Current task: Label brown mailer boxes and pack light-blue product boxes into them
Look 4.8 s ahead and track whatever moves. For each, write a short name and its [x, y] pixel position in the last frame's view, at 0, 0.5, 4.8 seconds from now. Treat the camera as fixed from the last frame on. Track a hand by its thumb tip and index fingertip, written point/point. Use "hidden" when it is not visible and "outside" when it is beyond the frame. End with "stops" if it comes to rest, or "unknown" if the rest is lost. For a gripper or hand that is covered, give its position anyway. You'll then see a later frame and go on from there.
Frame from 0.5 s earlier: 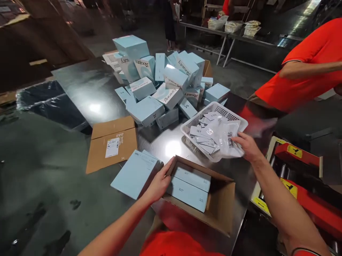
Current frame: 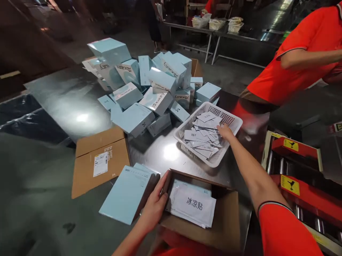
brown mailer box: [199, 213] [201, 218] [204, 190]
bunch of white sachets: [202, 139] [196, 140] [193, 128]
left hand: [167, 194]/[168, 172] [171, 191]/[171, 172] [187, 127]/[188, 121]

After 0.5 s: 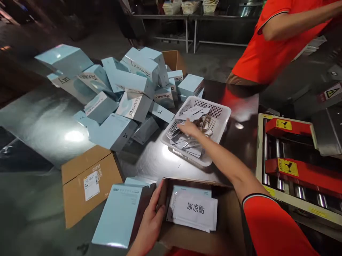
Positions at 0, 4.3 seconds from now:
brown mailer box: [202, 220] [201, 189]
bunch of white sachets: [186, 139] [181, 127]
left hand: [163, 203]/[161, 181] [173, 126]/[173, 120]
right hand: [175, 128]/[182, 122] [197, 145]/[194, 142]

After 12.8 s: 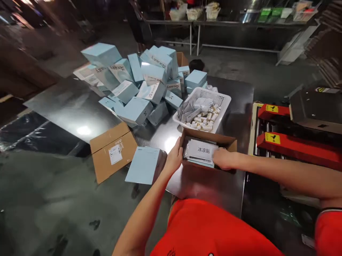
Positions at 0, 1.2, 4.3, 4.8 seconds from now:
brown mailer box: [207, 158] [237, 158] hidden hidden
brown mailer box: [113, 151] [113, 151] [180, 168] [217, 170]
left hand: [181, 147]/[181, 136] [195, 156]/[199, 156] [169, 167]/[169, 166] [198, 152]/[183, 138]
right hand: [216, 164]/[219, 165] [215, 174]/[213, 158] unknown

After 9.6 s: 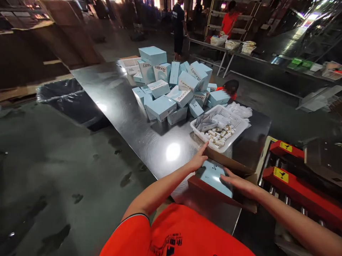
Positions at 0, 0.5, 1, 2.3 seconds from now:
brown mailer box: [222, 183] [195, 164] [178, 155] [185, 159]
pair of light-blue product boxes: [216, 177] [188, 161] [179, 150] [179, 150]
white cooling patch packets: [220, 120] [220, 120] [220, 120] [181, 156]
left hand: [208, 159]/[209, 141] [174, 147]/[178, 134] [159, 138]/[163, 129] [172, 132]/[175, 128]
right hand: [220, 176]/[221, 167] [199, 159]/[197, 155] [207, 126]/[205, 126] [203, 162]/[200, 166]

